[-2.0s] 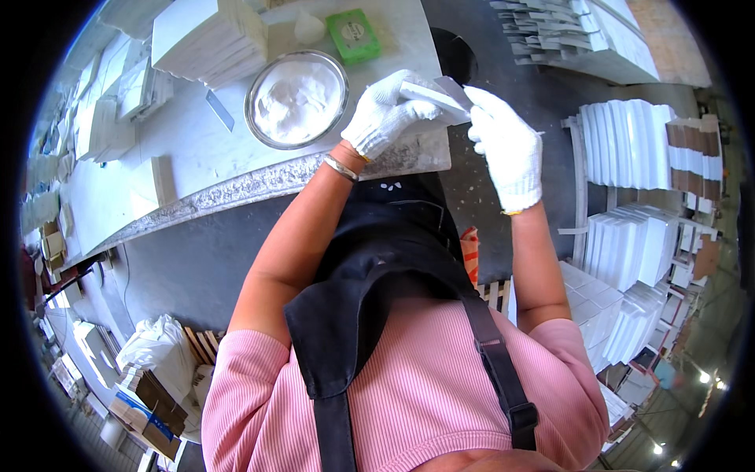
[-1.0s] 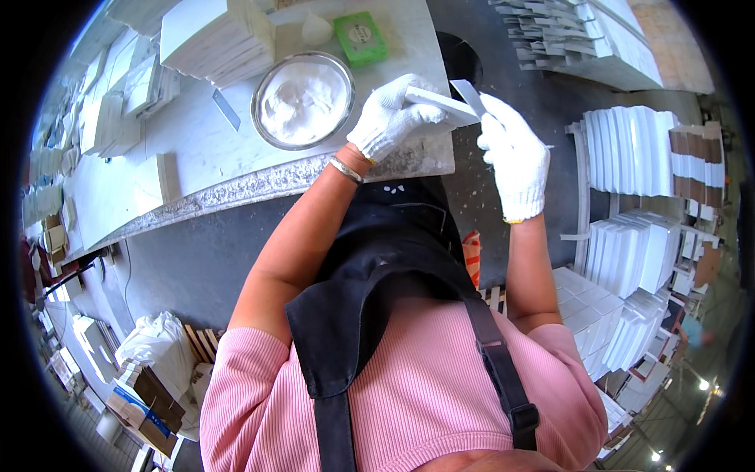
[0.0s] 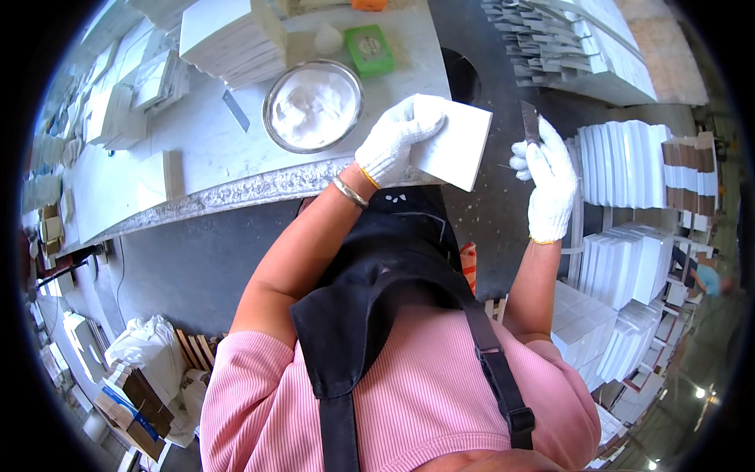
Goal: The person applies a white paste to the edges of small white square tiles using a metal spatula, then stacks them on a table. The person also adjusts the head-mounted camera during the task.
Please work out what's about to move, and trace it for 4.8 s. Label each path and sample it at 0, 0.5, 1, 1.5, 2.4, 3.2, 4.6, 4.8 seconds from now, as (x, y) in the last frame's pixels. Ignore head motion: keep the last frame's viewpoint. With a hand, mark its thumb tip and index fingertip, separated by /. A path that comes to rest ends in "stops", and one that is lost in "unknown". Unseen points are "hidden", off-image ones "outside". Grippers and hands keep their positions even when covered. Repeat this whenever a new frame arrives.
white marble tile with grey vein: (452, 143) (418, 158) (397, 157) (382, 162) (414, 197) (437, 180) (267, 150) (248, 157)
flat metal spatula blade: (531, 124) (498, 101) (381, 79) (359, 105) stops
left hand: (441, 117)/(445, 107) (426, 129)/(477, 167) (403, 146)/(440, 153) (399, 147)/(435, 160) (433, 190)/(464, 230) (393, 153)/(432, 162) (224, 168)/(268, 145) (209, 181)/(252, 147)
right hand: (532, 147)/(537, 121) (503, 119)/(500, 97) (394, 84)/(387, 67) (376, 95)/(374, 66) (438, 169)/(429, 169) (471, 161)/(460, 157) (430, 145)/(422, 133) (426, 144)/(420, 132)

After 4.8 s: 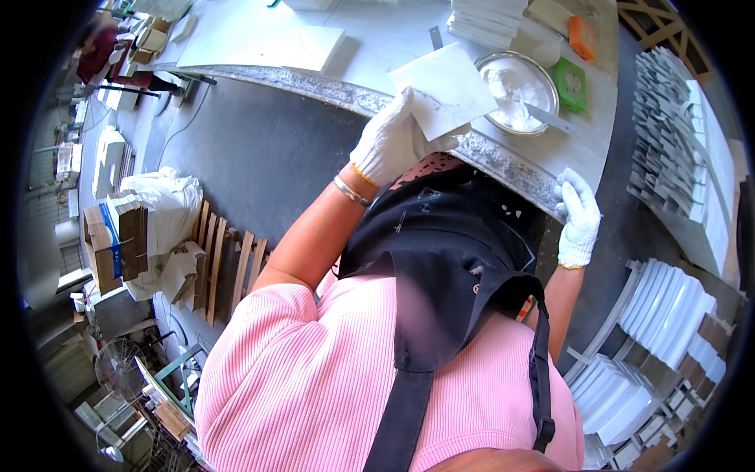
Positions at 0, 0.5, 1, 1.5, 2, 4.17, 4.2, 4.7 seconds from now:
white marble tile with grey vein: (445, 91) (457, 105) (477, 130) (471, 119) (478, 136) (483, 140) stops
flat metal spatula blade: (549, 118) (549, 118) (549, 118) (549, 118) (547, 118) (511, 120) (511, 121) (496, 122)
left hand: (400, 81)/(446, 86) (420, 101)/(459, 100) (440, 124)/(476, 127) (449, 138)/(473, 124) (458, 149)/(475, 139) (459, 143)/(474, 137) stops
right hand: (568, 187)/(566, 174) (530, 175)/(561, 146) (553, 143)/(591, 121) (558, 169)/(581, 152) (554, 128)/(566, 111) (531, 142)/(532, 122) (531, 144)/(532, 123) (514, 158)/(514, 134)

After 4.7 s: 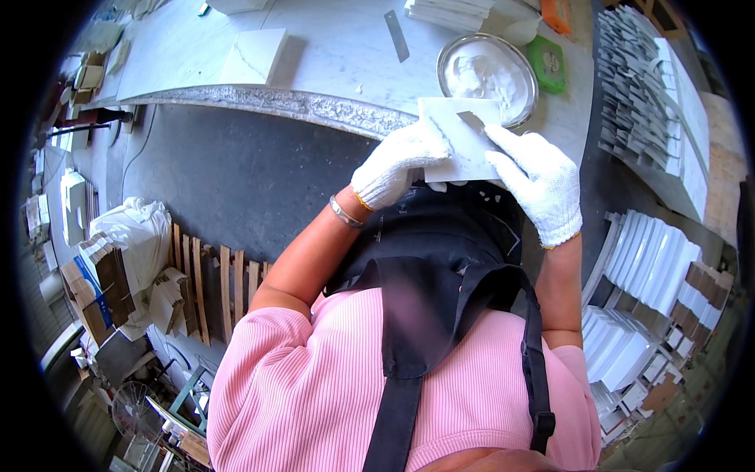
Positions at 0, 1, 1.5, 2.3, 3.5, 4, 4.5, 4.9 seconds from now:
white marble tile with grey vein: (461, 139) (457, 132) (461, 130) (445, 131) (477, 147) stops
flat metal spatula blade: (475, 123) (529, 86) (535, 89) stops
small translucent squeeze bottle: (520, 32) (520, 32) (520, 32) (505, 20) (539, 154) (535, 150) stops
left hand: (438, 148)/(451, 133) (434, 140)/(444, 135) (435, 138)/(445, 130) (425, 139)/(436, 130) (457, 156)/(469, 140) (458, 156)/(470, 146) (457, 151)/(470, 151) (460, 152)/(470, 153)
right hand: (496, 158)/(495, 131) (538, 73)/(554, 60) (536, 47)/(543, 39) (499, 26)/(501, 13) (529, 160)/(530, 140) stops

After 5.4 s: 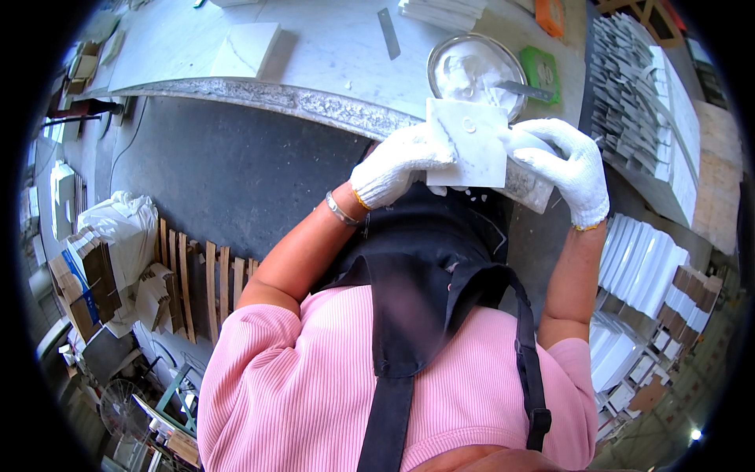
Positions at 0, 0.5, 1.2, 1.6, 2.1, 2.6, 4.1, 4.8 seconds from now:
white marble tile with grey vein: (467, 144) (451, 132) (442, 123) (439, 113) (432, 99) (447, 96) (549, 162) (546, 163)
flat metal spatula blade: (525, 91) (525, 91) (525, 91) (514, 87) (504, 86) (490, 71) (568, 177) (566, 160)
small translucent squeeze bottle: (526, 144) (557, 45) (509, 24) stops
left hand: (444, 148)/(455, 151) (430, 138)/(439, 133) (423, 130)/(432, 124) (421, 119)/(426, 116) (418, 98)/(424, 100) (438, 92)/(441, 96) (528, 182)/(535, 139) (525, 179)/(532, 138)
right hand: (521, 154)/(521, 131) (552, 55)/(556, 38) (530, 38)/(541, 16) (526, 96)/(528, 80) (524, 93)/(516, 86) (519, 96)/(514, 78) (552, 194)/(562, 174) (551, 178)/(557, 154)

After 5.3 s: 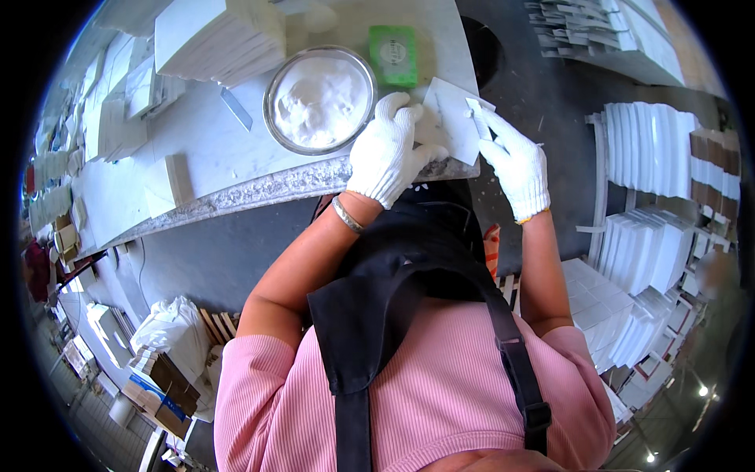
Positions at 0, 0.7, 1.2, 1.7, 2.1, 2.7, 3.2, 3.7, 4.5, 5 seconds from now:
white marble tile with grey vein: (453, 120) (450, 120) (451, 121) (456, 121) (457, 120) (451, 115) (466, 123) (463, 124) (472, 143) (473, 143)
flat metal spatula blade: (479, 118) (451, 104) (461, 108) (504, 85) (484, 104) (543, 134) (514, 96) (471, 102) (463, 109) (502, 108)
left hand: (438, 151)/(417, 111) (439, 151)/(419, 111) (441, 153)/(421, 114) (440, 151)/(420, 112) (439, 148)/(421, 110) (501, 142)/(495, 100) (475, 157)/(462, 97) (467, 166)/(447, 81) (463, 130)/(456, 115) (463, 120)/(460, 112)
right hand: (485, 139)/(483, 115) (463, 123)/(459, 101) (474, 125)/(467, 101) (506, 111)/(509, 84) (502, 134)/(490, 119) (547, 164)/(548, 152) (527, 123)/(522, 116) (491, 121)/(488, 121) (491, 113)/(478, 101) (528, 118)/(515, 107)

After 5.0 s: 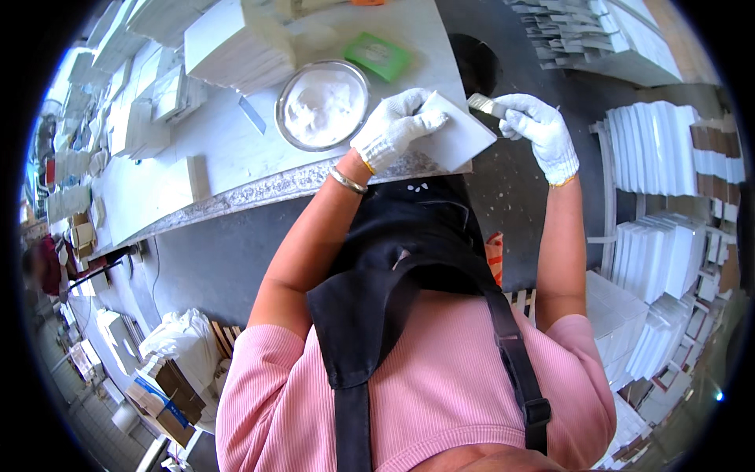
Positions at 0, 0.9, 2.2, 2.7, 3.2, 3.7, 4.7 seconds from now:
white marble tile with grey vein: (454, 133) (184, 182) (177, 185) (174, 187) stops
flat metal spatula blade: (485, 105) (455, 94) (344, 101) (357, 103) stops
plain white square tile: (214, 32) (214, 32) (214, 32) (217, 31) (225, 74) (363, 134) (412, 153)
left hand: (446, 116)/(446, 111) (170, 189)/(173, 179) (201, 179)/(160, 184) (232, 59)/(190, 15) (263, 109)/(184, 62) (333, 170)/(291, 107) (390, 172)/(400, 161)
right hand: (510, 111)/(498, 103) (480, 104)/(471, 90) (375, 103)/(372, 88) (412, 105)/(415, 80) (410, 87)/(408, 79) (411, 115)/(397, 98) (402, 93)/(401, 70)

